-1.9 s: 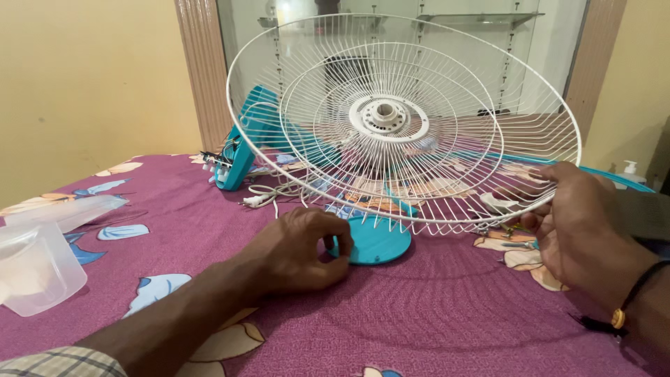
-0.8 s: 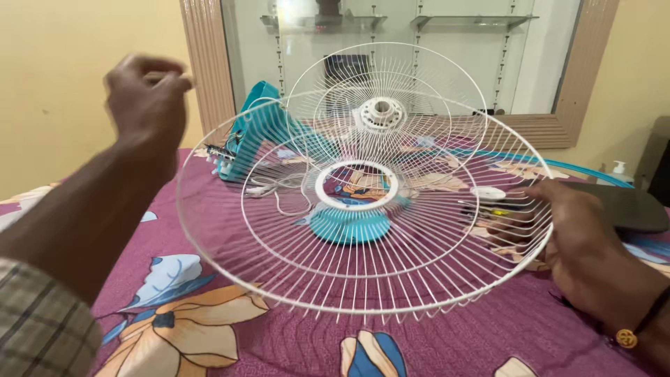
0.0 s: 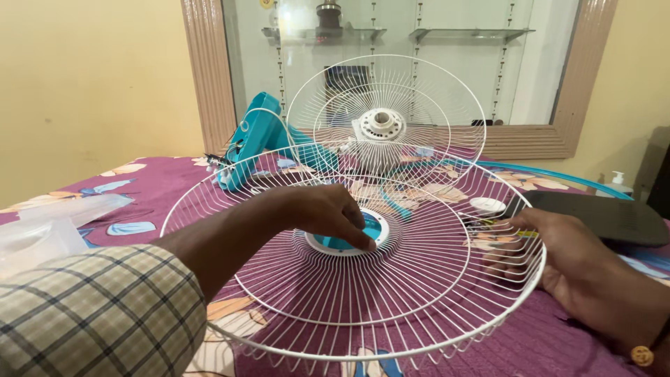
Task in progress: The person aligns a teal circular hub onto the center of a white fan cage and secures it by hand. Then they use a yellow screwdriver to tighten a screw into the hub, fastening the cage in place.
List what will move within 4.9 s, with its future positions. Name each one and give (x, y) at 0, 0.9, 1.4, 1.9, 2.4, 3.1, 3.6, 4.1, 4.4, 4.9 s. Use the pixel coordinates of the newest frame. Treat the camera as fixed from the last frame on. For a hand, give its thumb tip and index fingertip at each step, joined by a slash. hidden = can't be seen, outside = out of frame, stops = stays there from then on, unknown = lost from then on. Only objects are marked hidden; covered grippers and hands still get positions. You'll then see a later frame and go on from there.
left hand: (367, 249)/(355, 235) (368, 256)/(351, 249) (371, 263)/(358, 256) (349, 238)/(351, 229) (365, 223)/(363, 215) (353, 237)/(355, 223) (353, 235)/(356, 223) (357, 235)/(354, 221) (357, 240)/(351, 223) (352, 245)/(354, 229)
right hand: (519, 220)/(496, 232) (377, 250)/(366, 238) (385, 258)/(380, 242) (381, 265)/(378, 246) (457, 138)/(457, 133) (441, 162)/(432, 175) (428, 158)/(418, 173) (450, 159)/(443, 175) (475, 183)/(465, 185) (475, 193)/(466, 201)

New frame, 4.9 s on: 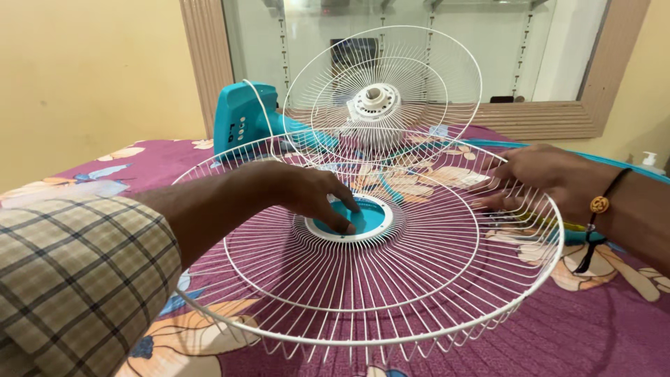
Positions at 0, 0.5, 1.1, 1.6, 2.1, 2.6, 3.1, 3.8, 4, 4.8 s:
white wire fan cage with open center ring: (349, 218) (355, 225) (357, 220) (356, 220) (354, 217) (350, 218) (351, 219) (335, 226) stops
left hand: (351, 233)/(354, 216) (343, 226)/(356, 221) (343, 251)/(353, 240) (337, 258)/(345, 240) (340, 252)/(339, 238) (337, 255)/(340, 240) (340, 257)/(344, 241) (317, 261)/(326, 249) stops
right hand: (488, 174)/(477, 183) (508, 185)/(501, 193) (482, 157)/(495, 154) (381, 248)/(370, 234) (372, 254)/(366, 238) (378, 251)/(359, 238) (376, 256)/(367, 238) (361, 263)/(354, 249) (362, 263)/(355, 248) (358, 265)/(349, 249)

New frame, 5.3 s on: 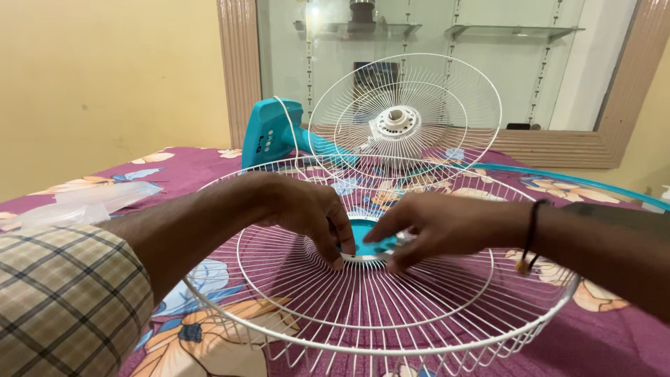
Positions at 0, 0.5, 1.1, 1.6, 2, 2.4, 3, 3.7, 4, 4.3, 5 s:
right hand: (389, 268)/(372, 250) (420, 265)/(402, 237) (427, 270)/(417, 251) (425, 273)/(414, 247) (421, 242)/(412, 219) (403, 261)/(392, 254) (399, 262)/(397, 256) (399, 263)/(397, 255) (401, 260)/(398, 254) stops

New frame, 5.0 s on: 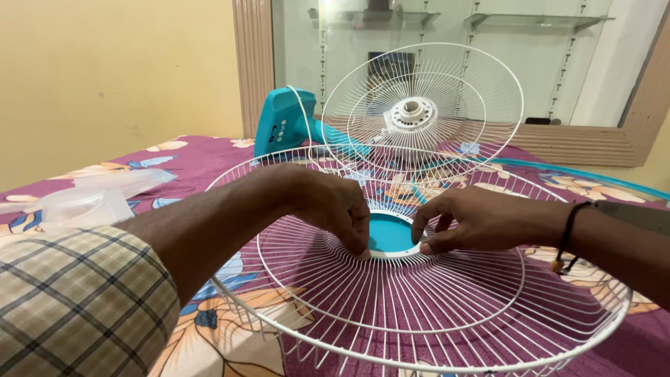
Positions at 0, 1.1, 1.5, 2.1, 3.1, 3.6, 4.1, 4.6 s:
left hand: (362, 260)/(356, 251) (356, 259)/(352, 250) (353, 259)/(351, 251) (339, 263)/(358, 247) (334, 264)/(355, 251) (334, 262)/(357, 251) (333, 262)/(358, 246) (359, 217)/(378, 189)
right hand: (416, 251)/(413, 245) (430, 260)/(419, 225) (431, 263)/(422, 228) (432, 262)/(424, 238) (392, 273)/(405, 264) (392, 276)/(406, 262) (396, 272)/(409, 264) (439, 240)/(424, 218)

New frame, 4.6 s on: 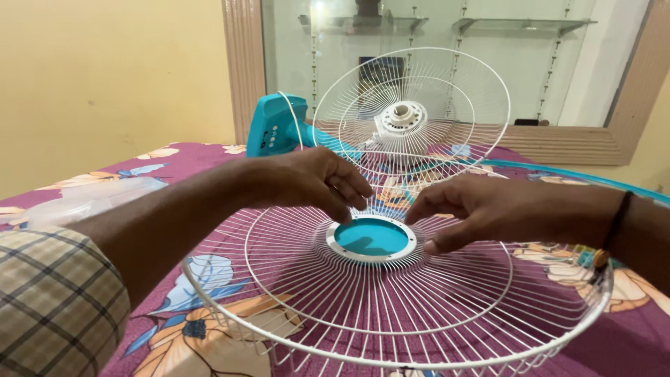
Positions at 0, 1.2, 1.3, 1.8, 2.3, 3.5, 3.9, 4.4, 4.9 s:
small metal screw: hidden hidden hidden hidden hidden (353, 231) (345, 253) (345, 253) (350, 253)
left hand: (347, 221)/(367, 194) (543, 202)/(529, 171) (537, 207)/(526, 177) (494, 222)/(487, 195) (447, 208)/(443, 182) (315, 257)/(330, 213) (318, 271)/(313, 221) stops
right hand: (427, 244)/(413, 221) (616, 260)/(602, 255) (607, 261)/(600, 261) (556, 248)/(554, 243) (550, 235)/(553, 245) (360, 234)/(355, 228) (354, 252)/(337, 245) (356, 255)/(338, 249) (359, 245)/(348, 234)

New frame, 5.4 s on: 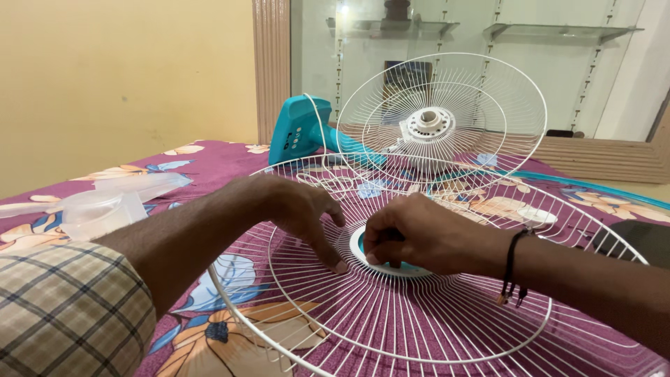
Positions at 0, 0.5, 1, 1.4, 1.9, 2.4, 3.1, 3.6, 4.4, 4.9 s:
small metal screw: hidden hidden hidden hidden hidden hidden hidden (592, 160) (437, 253) (437, 255)
left hand: (340, 272)/(336, 225) (339, 274)/(336, 225) (336, 272)/(335, 226) (351, 262)/(351, 216) (472, 243)/(453, 204) (450, 283)/(440, 232) (447, 279)/(437, 230) (394, 247)/(393, 201) (340, 264)/(342, 214) (341, 264)/(346, 214)
right hand: (373, 258)/(367, 254) (374, 260)/(364, 256) (367, 258)/(376, 259) (460, 181)/(457, 190) (662, 211)/(651, 222) (581, 261)/(579, 257) (569, 262)/(572, 265) (598, 159)/(589, 170) (439, 251)/(435, 254) (440, 251)/(436, 252)

